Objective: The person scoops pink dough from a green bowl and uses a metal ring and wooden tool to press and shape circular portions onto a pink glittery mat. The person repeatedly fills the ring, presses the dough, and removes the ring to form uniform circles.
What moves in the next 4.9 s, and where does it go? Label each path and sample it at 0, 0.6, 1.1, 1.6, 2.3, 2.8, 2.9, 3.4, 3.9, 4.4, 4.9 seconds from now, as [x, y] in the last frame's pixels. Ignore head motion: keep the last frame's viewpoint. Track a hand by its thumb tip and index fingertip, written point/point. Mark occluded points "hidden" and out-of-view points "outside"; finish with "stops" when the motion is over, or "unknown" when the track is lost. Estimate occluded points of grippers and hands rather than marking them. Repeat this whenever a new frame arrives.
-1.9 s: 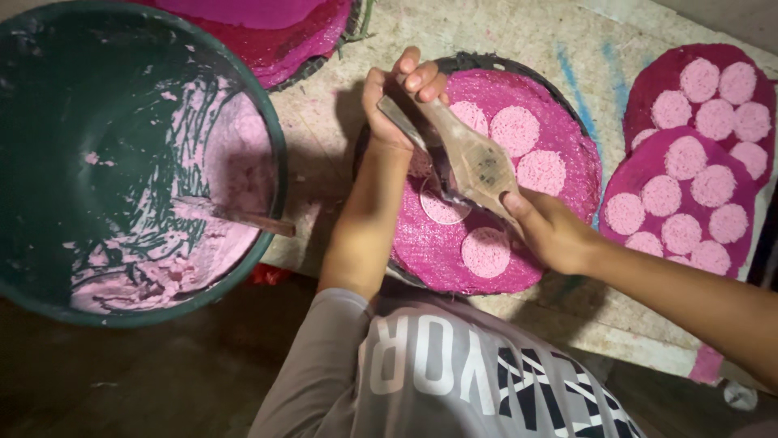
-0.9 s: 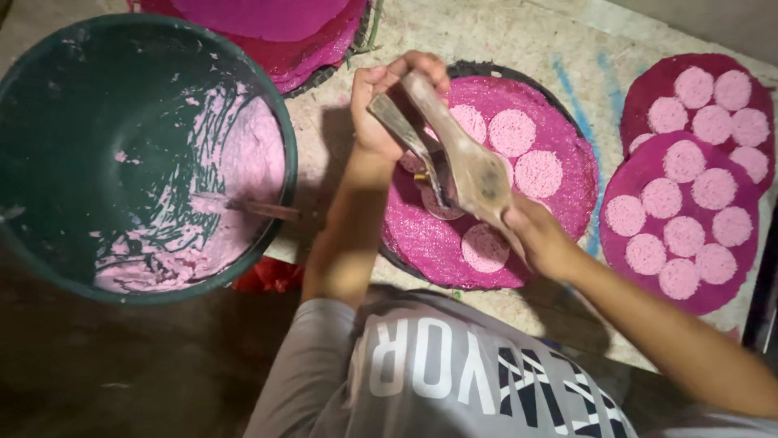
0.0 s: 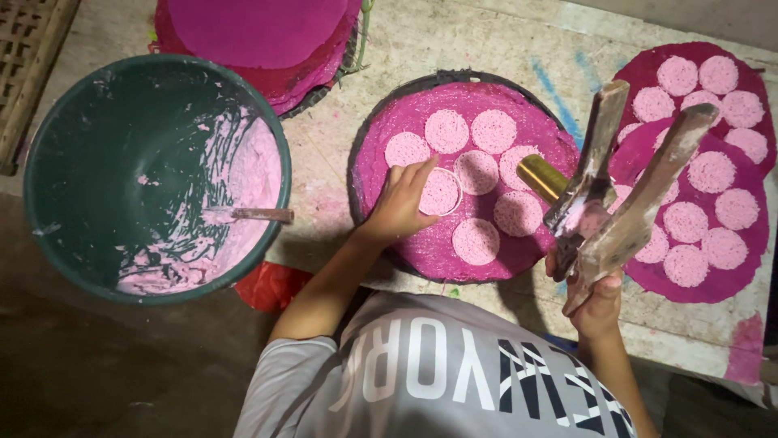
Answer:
wooden dough press with brass cylinder: [602, 207] [580, 202] [542, 188] [450, 205] [424, 189] [408, 189] [412, 191] [421, 185] [428, 176] [530, 159] [505, 124]
thin metal ring: [438, 191] [420, 232] [397, 217] [397, 217] [397, 217] [397, 217] [397, 217] [397, 217] [397, 217] [412, 212] [352, 212]
pink glittery mat with dough circles: [468, 183] [468, 183] [470, 177] [469, 166] stops
round black-rimmed tray: [463, 176] [463, 176] [466, 172] [423, 174] stops
left hand: [439, 220]/[435, 153] [428, 263]/[417, 201] [376, 213]/[358, 179] [318, 145]/[363, 125] [325, 153]/[336, 157] [308, 143]/[319, 151] [316, 149]/[327, 156] [318, 141]/[330, 149] [358, 171]/[391, 176] [428, 240]/[396, 178] [377, 236]/[322, 186]
right hand: [617, 289]/[580, 234] [599, 272]/[565, 229] [581, 244]/[524, 229] [496, 205]/[490, 246] [452, 190]/[476, 218] [439, 194]/[454, 213] [444, 197]/[465, 222] [449, 188]/[466, 209] [464, 188]/[477, 209] [557, 204]/[519, 212] [522, 176]/[496, 184]

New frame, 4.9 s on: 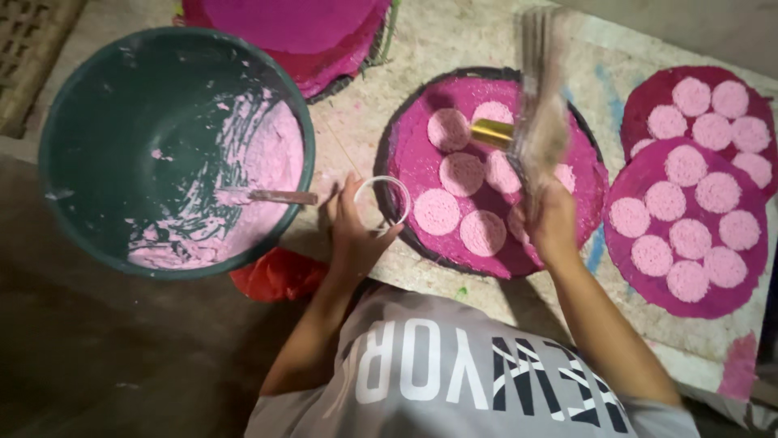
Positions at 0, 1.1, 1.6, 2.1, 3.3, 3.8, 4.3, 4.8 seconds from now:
wooden dough press with brass cylinder: [535, 131] [291, 59] stops
thin metal ring: [382, 203] [339, 219] stops
pink glittery mat with dough circles: [496, 176] [464, 187] [463, 186] [467, 189] [752, 287] [728, 294] [721, 287] [761, 299]
left hand: [401, 230]/[355, 176] [369, 184]/[367, 159] [383, 162]/[379, 153] [384, 169]/[387, 150] [614, 208]/[654, 184] [628, 199]/[646, 192] [576, 284]/[582, 281] [583, 295]/[595, 286]
right hand: [551, 180]/[522, 188] [567, 197]/[572, 191] [560, 209]/[566, 208] [555, 201]/[553, 184] outside [739, 353]/[762, 349] [602, 337]/[615, 332] [618, 319]/[627, 309]

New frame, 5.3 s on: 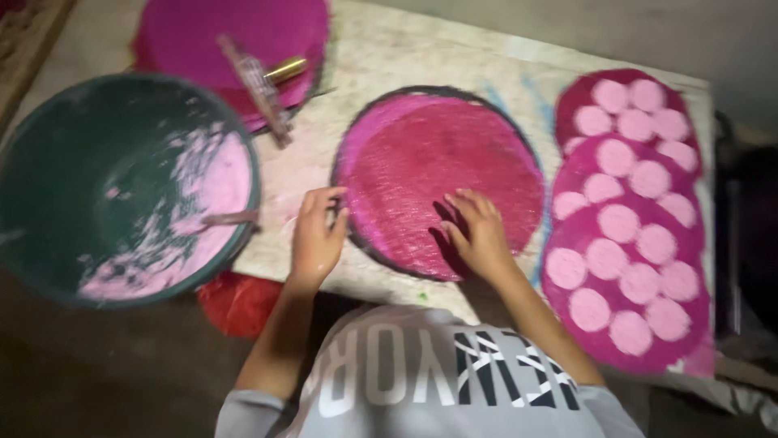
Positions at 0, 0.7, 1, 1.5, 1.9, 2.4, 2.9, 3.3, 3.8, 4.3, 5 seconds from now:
wooden dough press with brass cylinder: [260, 88] [269, 80] [286, 47] [525, 169] [441, 137] [423, 118] [286, 405] [254, 426] [117, 337] [65, 311] [77, 300]
thin metal ring: [325, 236] [314, 239] [358, 210] [393, 197] stops
wooden-handled spatula: [219, 220] [219, 220] [219, 220] [219, 220] [219, 220] [219, 220] [219, 220] [219, 220] [219, 220] [158, 238] [146, 311]
left hand: [346, 217]/[341, 195] [313, 263]/[310, 259] [340, 244]/[340, 239] [324, 315]/[342, 266] [301, 330]/[298, 269] [221, 427]/[175, 337] [268, 375]/[274, 339] [207, 433]/[230, 400] [63, 409]/[115, 352] [80, 298]/[91, 290] [91, 294]/[73, 290]
right hand: [445, 226]/[450, 197] [280, 117]/[296, 94] [306, 101]/[312, 83] [502, 229]/[516, 207] [441, 204]/[452, 167] [429, 200]/[423, 182] [278, 406]/[229, 353] [246, 431]/[277, 389] [113, 228]/[85, 229] [169, 241]/[171, 224] [150, 322]/[145, 322]

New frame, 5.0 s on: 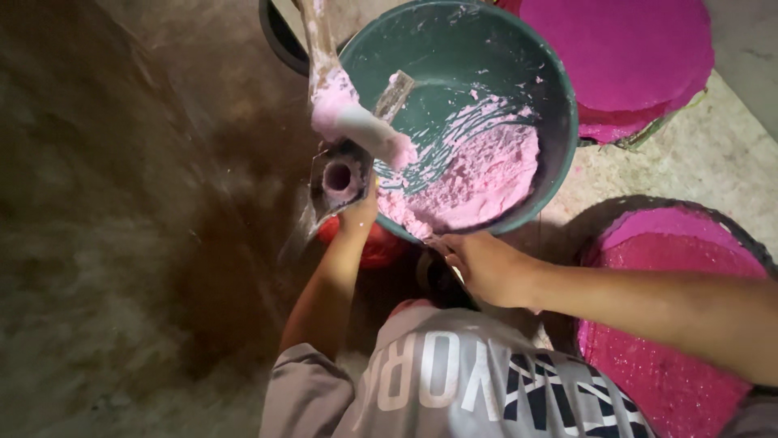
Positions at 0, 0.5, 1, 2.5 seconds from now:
wooden dough press with brass cylinder: [340, 161] [344, 136] [545, 225] [542, 157]
wooden-handled spatula: [428, 236] [513, 254] [716, 291] [590, 209]
left hand: [371, 173]/[365, 160] [377, 154]/[363, 141] [564, 243]/[587, 197] [555, 181]/[564, 102]
right hand: [449, 259]/[434, 250] [551, 283]/[526, 262] [650, 290]/[629, 243] [619, 245]/[618, 207]

